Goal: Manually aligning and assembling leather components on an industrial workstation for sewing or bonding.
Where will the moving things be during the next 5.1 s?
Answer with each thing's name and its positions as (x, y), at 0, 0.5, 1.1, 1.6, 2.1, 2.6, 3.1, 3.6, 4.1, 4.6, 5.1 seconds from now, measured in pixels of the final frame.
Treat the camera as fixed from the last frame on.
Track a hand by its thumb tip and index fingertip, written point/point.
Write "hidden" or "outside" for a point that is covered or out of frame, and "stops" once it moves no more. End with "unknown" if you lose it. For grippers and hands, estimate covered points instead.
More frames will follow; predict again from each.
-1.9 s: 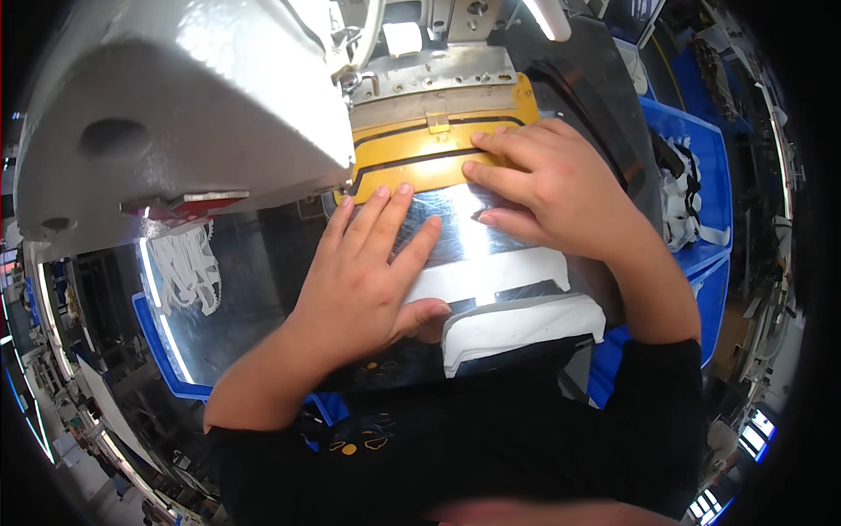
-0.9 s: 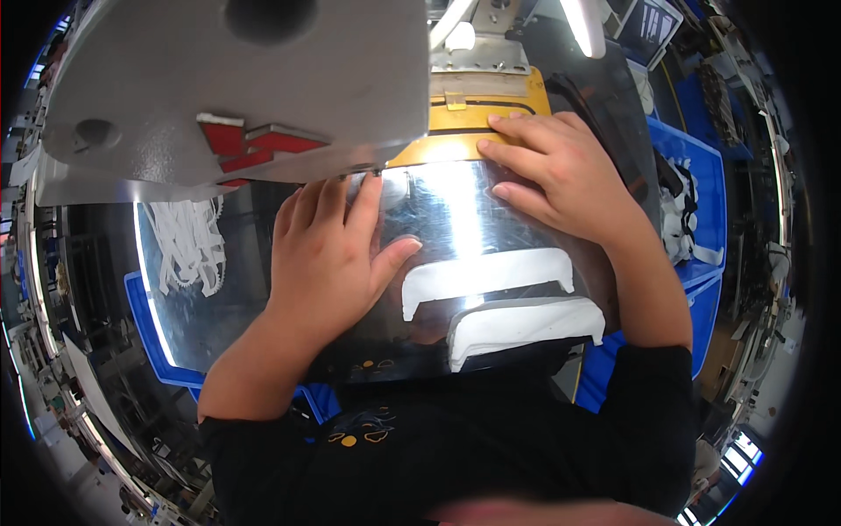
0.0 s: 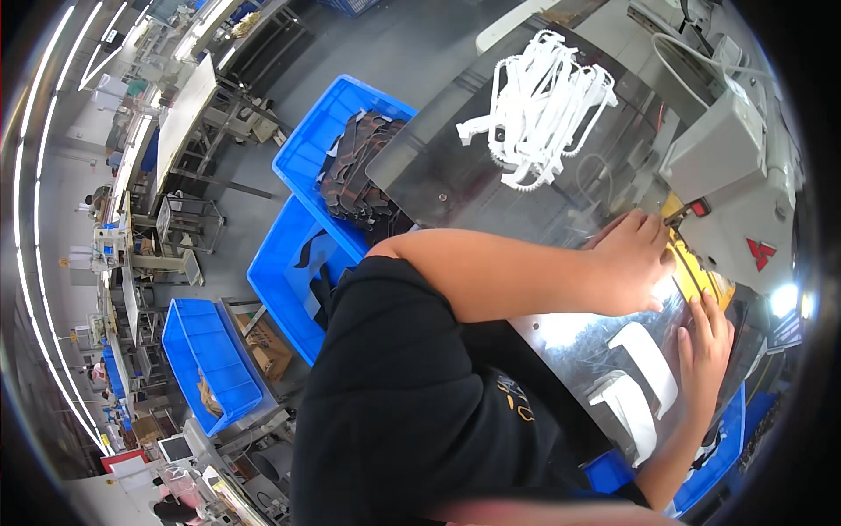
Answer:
yellow hinged sewing template: (687, 263) (671, 253) (662, 240) (660, 223) (666, 215) (663, 214) (658, 218) (647, 235) (656, 244) (659, 245) (674, 276)
left hand: (651, 305)/(662, 256) (623, 291)/(653, 235) (603, 279)/(647, 232) (605, 273)/(647, 223) (610, 270)/(651, 223) (605, 270)/(647, 222) (597, 280)/(644, 231) (593, 312)/(636, 261) (611, 344)/(655, 290) (619, 338)/(655, 287) (602, 337)/(649, 294)
right hand: (689, 336)/(700, 303) (676, 336)/(691, 304) (658, 329)/(676, 293) (658, 327)/(674, 292) (657, 326)/(676, 291) (657, 324)/(676, 290) (658, 325)/(676, 289) (660, 329)/(676, 305) (638, 362)/(660, 360) (663, 342)/(678, 349) (681, 336)/(697, 344)

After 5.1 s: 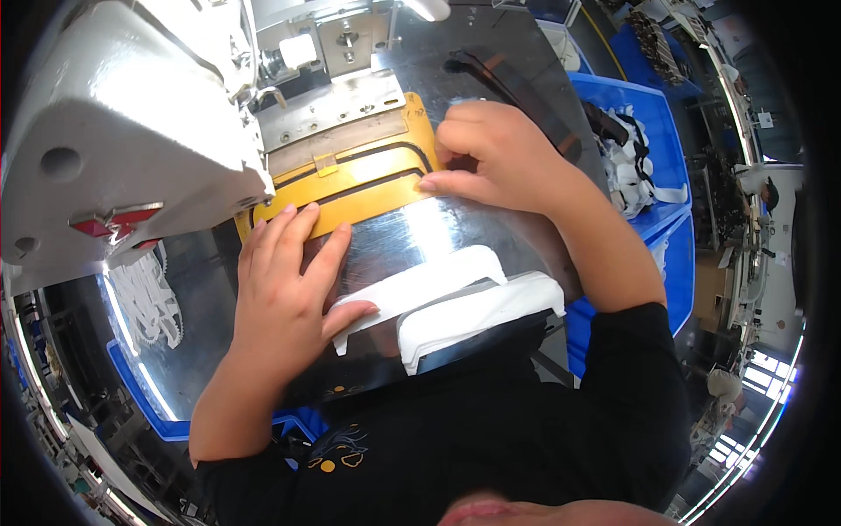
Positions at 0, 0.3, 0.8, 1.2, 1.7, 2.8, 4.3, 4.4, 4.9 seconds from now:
yellow hinged sewing template: (339, 178) (391, 161) (384, 157) stops
dark leather strip with brown stripes: hidden hidden (379, 164) (379, 164) (387, 162) (104, 372) hidden hidden hidden
thin white serrated strip: hidden hidden hidden hidden hidden hidden (363, 155) (378, 141) (387, 140)
left hand: (363, 308)/(337, 231) (362, 303)/(333, 233) (332, 271)/(309, 232) (335, 272)/(312, 232) (331, 265)/(306, 228) (119, 415)/(123, 404) (257, 289)/(259, 270) (279, 244)/(283, 222) (317, 252)/(307, 208)
right hand: (430, 188)/(458, 164) (453, 157)/(473, 139) (476, 124)/(483, 118) (443, 218)/(459, 195) (465, 140)/(475, 118) (475, 134)/(480, 131) (479, 227)/(452, 188) (478, 180)/(474, 169) (473, 149)/(488, 153)

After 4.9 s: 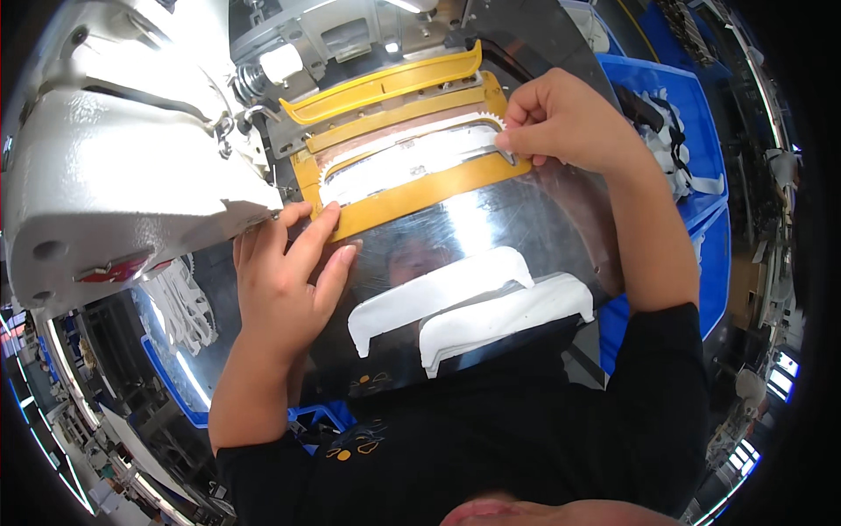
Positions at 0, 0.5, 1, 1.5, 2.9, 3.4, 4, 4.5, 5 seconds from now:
flat white curved lining piece: (438, 288) (438, 288) (438, 288) (448, 282) (400, 166) (387, 170) (377, 171) (384, 166) (412, 155)
left hand: (341, 252)/(329, 210) (356, 262)/(335, 204) (341, 268)/(324, 219) (374, 310)/(358, 305) (360, 271)/(349, 244) (354, 260)/(333, 213) (369, 270)/(342, 212) (363, 263)/(337, 205) (358, 263)/(333, 206)
right hand: (498, 143)/(514, 146) (498, 146)/(531, 142) (493, 156)/(529, 141) (471, 151)/(511, 150) (373, 169)/(379, 157) (369, 172)/(371, 157) (374, 170)/(387, 149) (390, 174)/(408, 139) (453, 151)/(484, 137)

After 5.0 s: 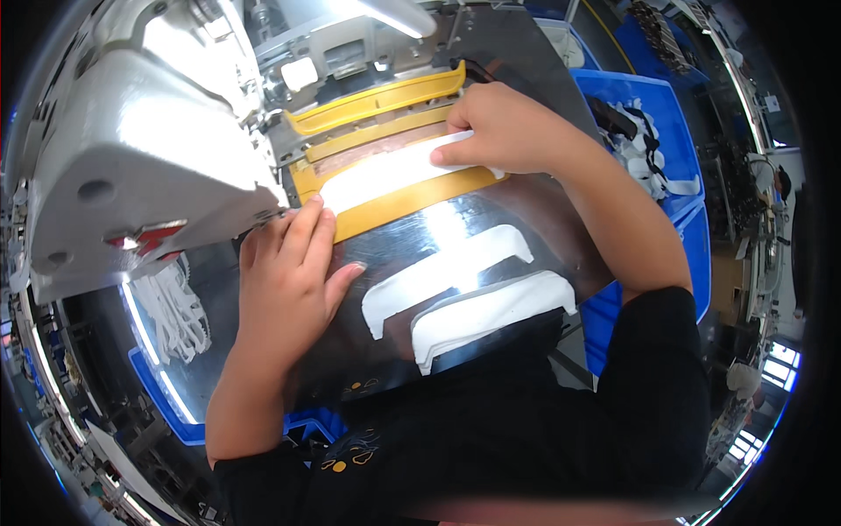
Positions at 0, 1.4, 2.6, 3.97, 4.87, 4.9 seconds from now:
dark leather strip with brown stripes: hidden hidden (460, 177) (379, 181) (401, 175) (401, 173)
left hand: (350, 268)/(327, 213) (338, 276)/(313, 224) (338, 270)/(321, 235) (336, 264)/(330, 229) (326, 266)/(316, 225) (325, 266)/(315, 225)
right hand: (439, 162)/(467, 149) (500, 146)/(487, 132) (449, 165)/(439, 162) (390, 177)/(419, 157) (494, 171)/(493, 155) (497, 172)/(489, 158)

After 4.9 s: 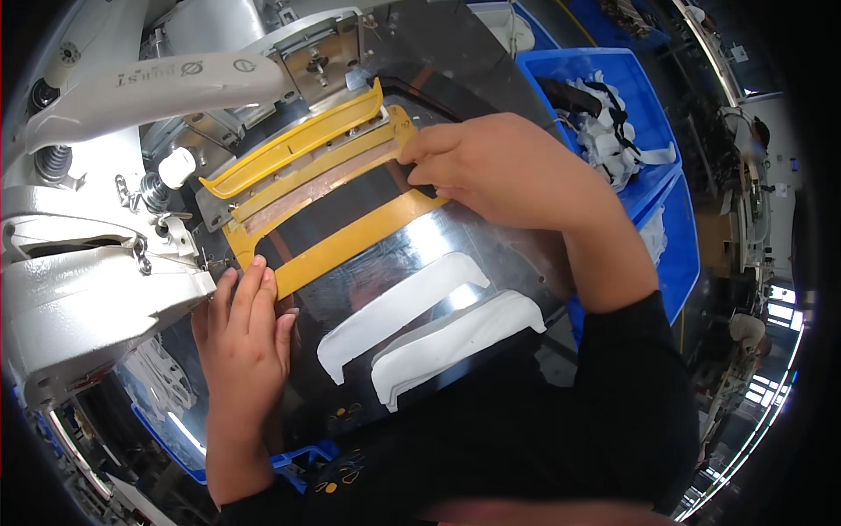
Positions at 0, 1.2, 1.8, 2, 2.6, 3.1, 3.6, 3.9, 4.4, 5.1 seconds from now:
yellow hinged sewing template: (328, 200) (342, 214) (298, 236) (280, 247) (276, 250) (279, 245) (309, 225) (315, 201) (304, 178) (303, 181)
left hand: (283, 315)/(266, 276) (306, 327)/(278, 287) (352, 338)/(316, 275) (350, 338)/(306, 274) (351, 341)/(301, 273) (358, 341)/(308, 270) (376, 351)/(334, 274) (371, 349)/(334, 278) (355, 340)/(317, 273) (308, 315)/(252, 268)
right hand: (443, 190)/(432, 175) (452, 206)/(427, 184) (404, 241)/(370, 234) (383, 251)/(345, 243) (375, 250)/(340, 244) (370, 269)/(333, 249) (383, 262)/(340, 239) (381, 240)/(339, 221) (367, 212)/(326, 193) (366, 215)/(323, 198)

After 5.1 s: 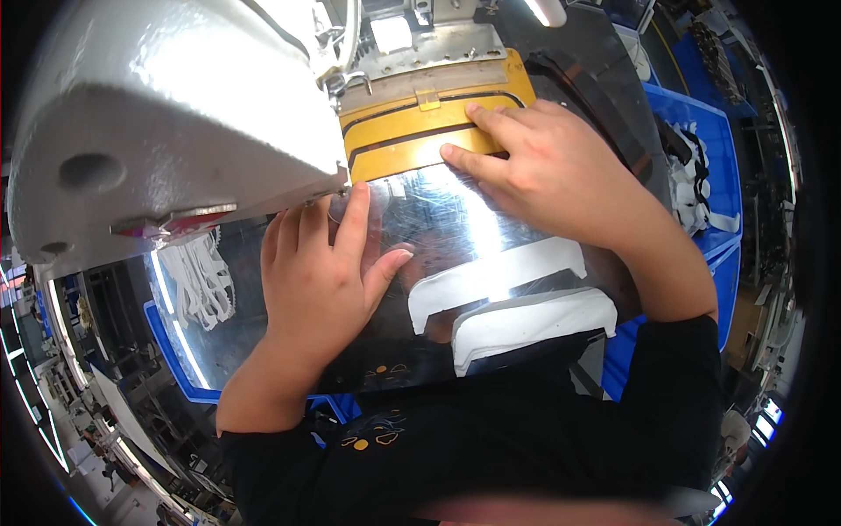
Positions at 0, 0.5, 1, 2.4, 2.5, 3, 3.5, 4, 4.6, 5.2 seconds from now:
yellow hinged sewing template: (434, 122) (429, 133) (395, 145) (343, 145) (343, 142) (338, 143) (339, 152) (332, 181) (346, 191) (353, 186)
left hand: (400, 255)/(360, 189) (394, 253)/(356, 189) (380, 261)/(348, 184) (359, 263)/(327, 179) (358, 260)/(327, 176) (355, 263)/(333, 180) (358, 274)/(336, 187) (360, 296)/(337, 211) (405, 316)/(397, 224) (406, 305)/(409, 227)
right hand: (492, 174)/(458, 144) (493, 185)/(454, 157) (467, 190)/(436, 165) (447, 221)/(410, 195) (446, 221)/(408, 196) (446, 222)/(408, 194) (446, 223)/(410, 195) (446, 222)/(409, 194) (461, 222)/(460, 205) (467, 216)/(495, 208)

